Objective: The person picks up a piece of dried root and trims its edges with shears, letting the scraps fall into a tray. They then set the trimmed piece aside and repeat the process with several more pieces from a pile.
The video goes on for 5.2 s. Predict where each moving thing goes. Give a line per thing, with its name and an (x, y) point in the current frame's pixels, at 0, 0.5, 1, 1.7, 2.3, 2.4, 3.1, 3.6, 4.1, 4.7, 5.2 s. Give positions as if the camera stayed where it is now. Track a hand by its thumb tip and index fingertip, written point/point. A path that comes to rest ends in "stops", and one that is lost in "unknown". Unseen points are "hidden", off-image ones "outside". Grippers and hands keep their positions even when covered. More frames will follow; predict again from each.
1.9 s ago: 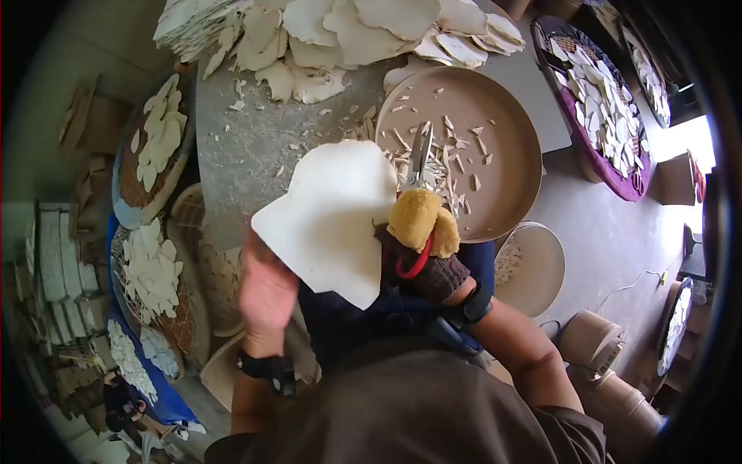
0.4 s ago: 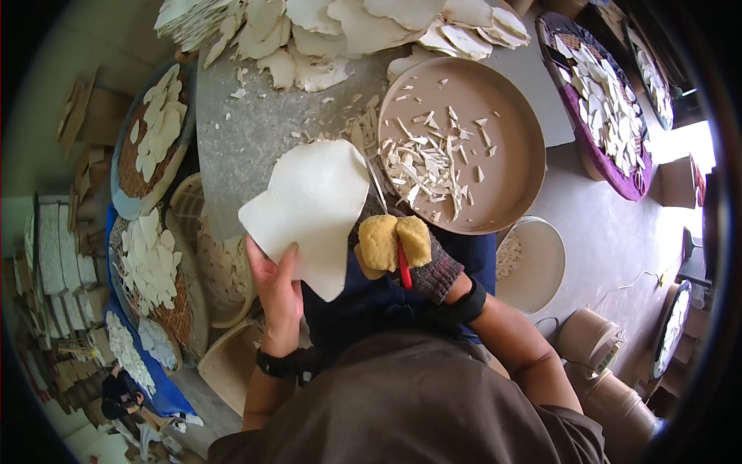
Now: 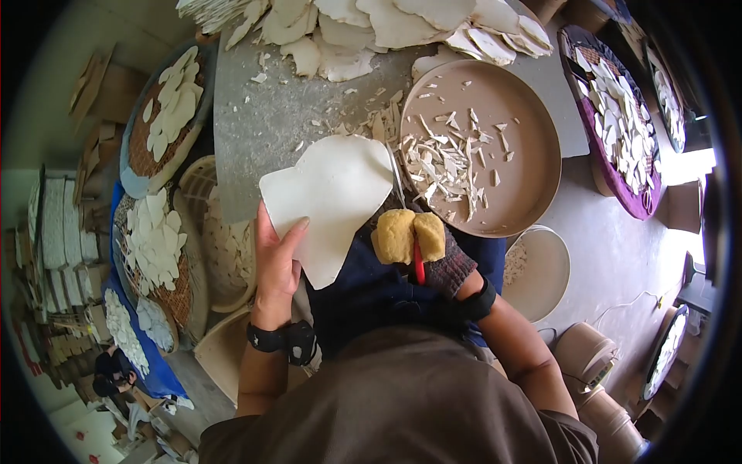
red shears with yellow padded handles: (406, 220) (402, 220) (402, 226) (406, 221) (410, 223) (410, 221) (402, 226) (396, 224) (401, 229) (402, 239) (423, 208)
large white root slice: (328, 204) (314, 195) (322, 194) (325, 198) (322, 189) (320, 179) (311, 183) (309, 186) (307, 189) (310, 185) (343, 229)
left hand: (306, 221)/(284, 188) (298, 229)/(264, 197) (297, 224)/(273, 187) (298, 227)/(277, 186) (250, 233)/(268, 184) (255, 268)/(280, 196) (327, 198)/(308, 177) (322, 206)/(309, 183) (319, 208)/(307, 183) (305, 202)/(305, 176) (320, 242)/(326, 198)
right hand: (418, 220)/(398, 214) (394, 235)/(379, 236) (395, 245)/(383, 234) (400, 237)/(385, 231) (406, 235)/(389, 230) (407, 229)/(391, 222) (394, 256)/(390, 239) (390, 252)/(384, 238) (390, 256)/(384, 242) (396, 262)/(392, 248) (402, 261)/(394, 223)

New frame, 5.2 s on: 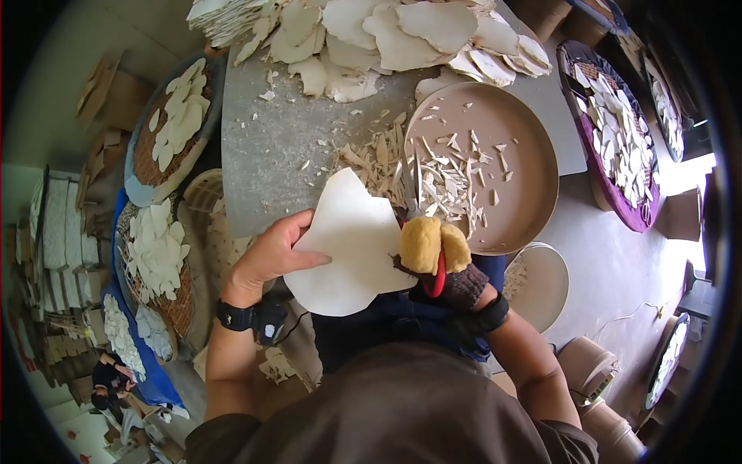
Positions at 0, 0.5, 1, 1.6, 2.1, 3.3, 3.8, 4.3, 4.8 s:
red shears with yellow padded handles: (424, 227) (425, 227) (444, 241) (434, 254) (446, 246) (440, 253) (438, 259) (430, 258) (417, 269)
large white root slice: (348, 247) (351, 205) (359, 209) (347, 191) (365, 224) (357, 214) (356, 226) (161, 109) hidden
left hand: (325, 259)/(332, 217) (364, 244)/(354, 222) (332, 237)/(329, 210) (319, 213)/(299, 178) (326, 236)/(322, 188) (331, 207)/(316, 169) (332, 215)/(319, 175) (171, 136)/(173, 125) (264, 99)/(267, 95)
right hand: (404, 278)/(397, 242) (395, 262)/(394, 236) (433, 272)/(423, 254) (430, 275)/(420, 266) (433, 287)/(420, 269) (437, 270)/(424, 256) (428, 289)/(420, 275) (421, 286)/(416, 272) (412, 293)/(408, 272)

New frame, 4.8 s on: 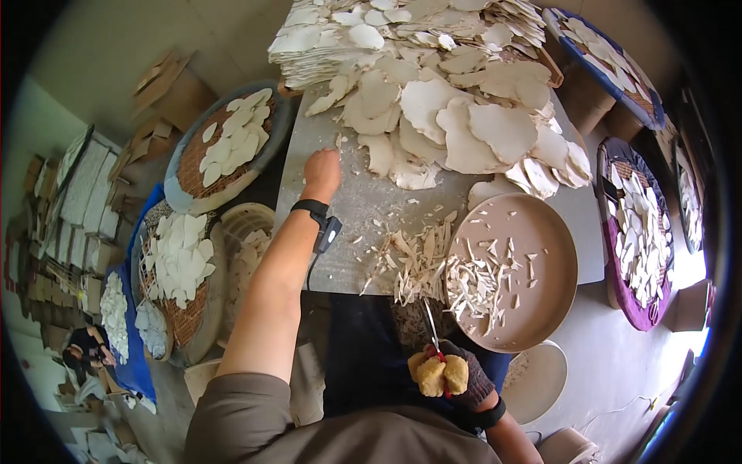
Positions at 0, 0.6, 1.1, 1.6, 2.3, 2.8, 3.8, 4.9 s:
red shears with yellow padded handles: (438, 356) (440, 330) (431, 336) (430, 337) (431, 342) (443, 349) (439, 347) (440, 360)
small root fragment: (339, 143) (429, 286) (420, 292) (417, 291) hidden hidden hidden hidden
wide lobed root slice: (466, 146) (466, 146) (466, 146) (466, 146) (466, 146) (476, 140) (357, 236) (357, 236)
left hand: (331, 163)/(334, 158) (421, 281)/(419, 271) (413, 287)/(411, 278) (409, 289)/(411, 281) (275, 266)/(271, 244) (465, 145)/(464, 148) (319, 184)/(305, 159) (429, 250)/(433, 230)
right hand: (429, 375)/(430, 357) (447, 332)/(429, 328) (435, 340)/(423, 333) (416, 357)/(412, 339) (423, 359)/(419, 352) (435, 369)/(433, 358) (438, 354)/(431, 351) (435, 374)/(433, 360)

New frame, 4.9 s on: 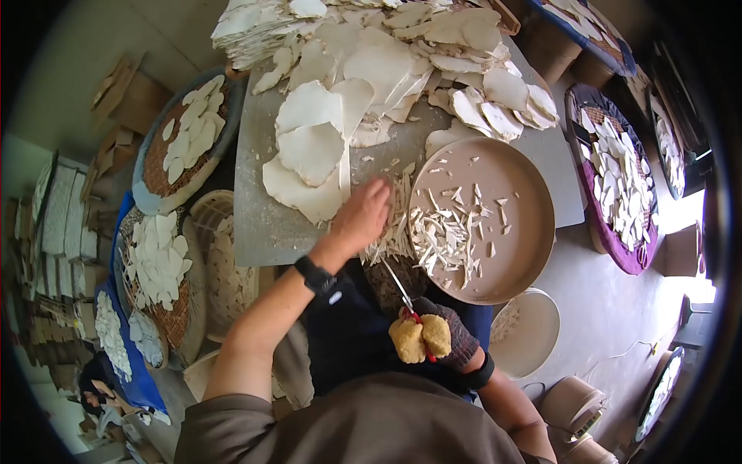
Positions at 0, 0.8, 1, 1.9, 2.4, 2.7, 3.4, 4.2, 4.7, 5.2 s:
red shears with yellow padded handles: (415, 319) (436, 319) (471, 311) (418, 300) (404, 284) (405, 286) (401, 295) (401, 297) (399, 290) (398, 287)
oval brown-edged root slice: (311, 152) (320, 149) (326, 154) (325, 190) (346, 233) (360, 260) (351, 264) (350, 267) (347, 243) (349, 249)
left hand: (388, 205)/(390, 184) (336, 171)/(303, 149) (335, 175)/(318, 157) (312, 211)/(310, 196) unknown
right hand: (412, 334)/(408, 320) (436, 332)/(433, 314) (467, 319)/(455, 310) (414, 316)/(408, 301) (390, 302)/(382, 286) (395, 303)/(383, 292) (392, 315)/(382, 308) (391, 319)/(386, 310) (389, 309)/(386, 298) (393, 302)/(379, 297)

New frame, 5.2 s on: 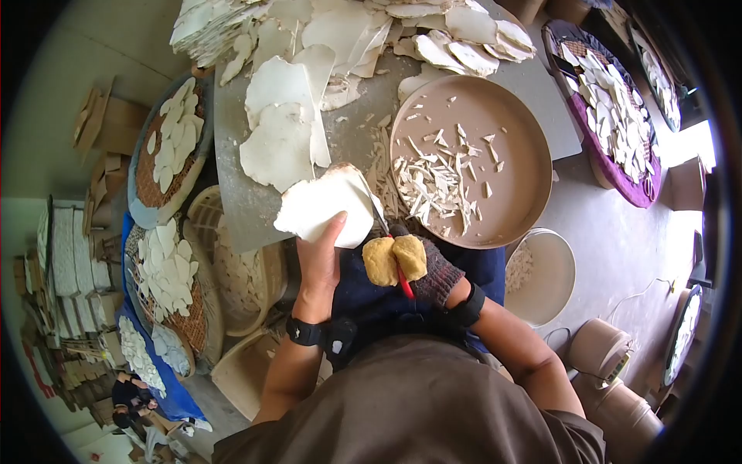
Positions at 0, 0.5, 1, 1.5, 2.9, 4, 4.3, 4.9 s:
red shears with yellow padded handles: (391, 241) (391, 246) (392, 243) (385, 252) (390, 260) (394, 254) (397, 255) (400, 236)
oval brown-edged root slice: (329, 209) (322, 207) (324, 209) (317, 204) (317, 209) (325, 194) (327, 197) (348, 224)
left hand: (342, 215)/(325, 193) (336, 214)/(322, 193) (331, 221)/(308, 196) (315, 214)/(293, 177) (315, 217)/(320, 211) (320, 217)/(295, 184) (320, 219)/(298, 187) (338, 247)/(320, 208)
right hand: (387, 258)/(373, 255) (387, 269)/(373, 263) (384, 266)/(373, 255) (382, 272)/(368, 271) (391, 286)/(374, 274) (397, 265)/(381, 261) (397, 268)/(384, 267) (392, 255)/(380, 240)

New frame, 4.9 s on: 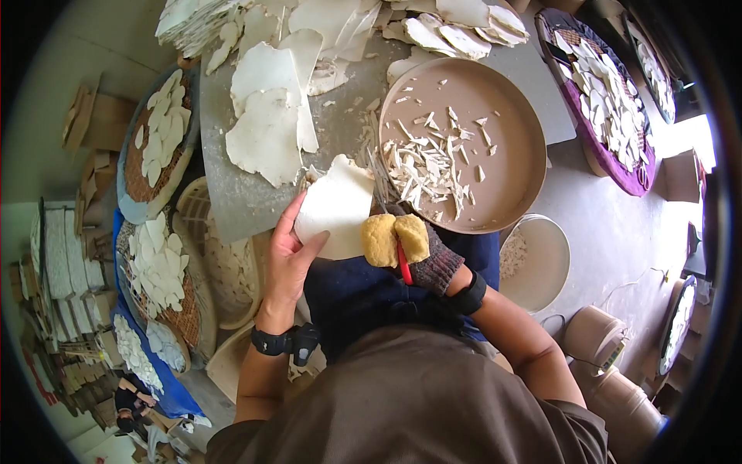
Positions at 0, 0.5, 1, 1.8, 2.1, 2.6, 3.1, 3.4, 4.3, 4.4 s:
red shears with yellow padded handles: (391, 222) (390, 228) (387, 238) (389, 231) (400, 234) (427, 236) (425, 241) (424, 237) (396, 261) (402, 260)
oval brown-edged root slice: (336, 210) (329, 210) (321, 213) (326, 215) (333, 186) (375, 182) (361, 188) (326, 229) hidden hidden
left hand: (326, 234)/(307, 194) (317, 232)/(291, 202) (316, 228)/(291, 197) (314, 223)/(295, 179) (323, 195)/(300, 168) (364, 182)/(353, 146) (348, 187)/(336, 152) (312, 220)/(319, 174) (271, 134)/(232, 117) (262, 132)/(233, 120)
right hand: (383, 241)/(371, 226) (386, 245)/(375, 238) (380, 266)/(373, 256) (383, 254)/(372, 242) (393, 253)/(382, 249) (415, 261)/(409, 241) (424, 253)/(410, 253) (427, 243)/(414, 240) (394, 285)/(387, 267) (396, 286)/(395, 265)

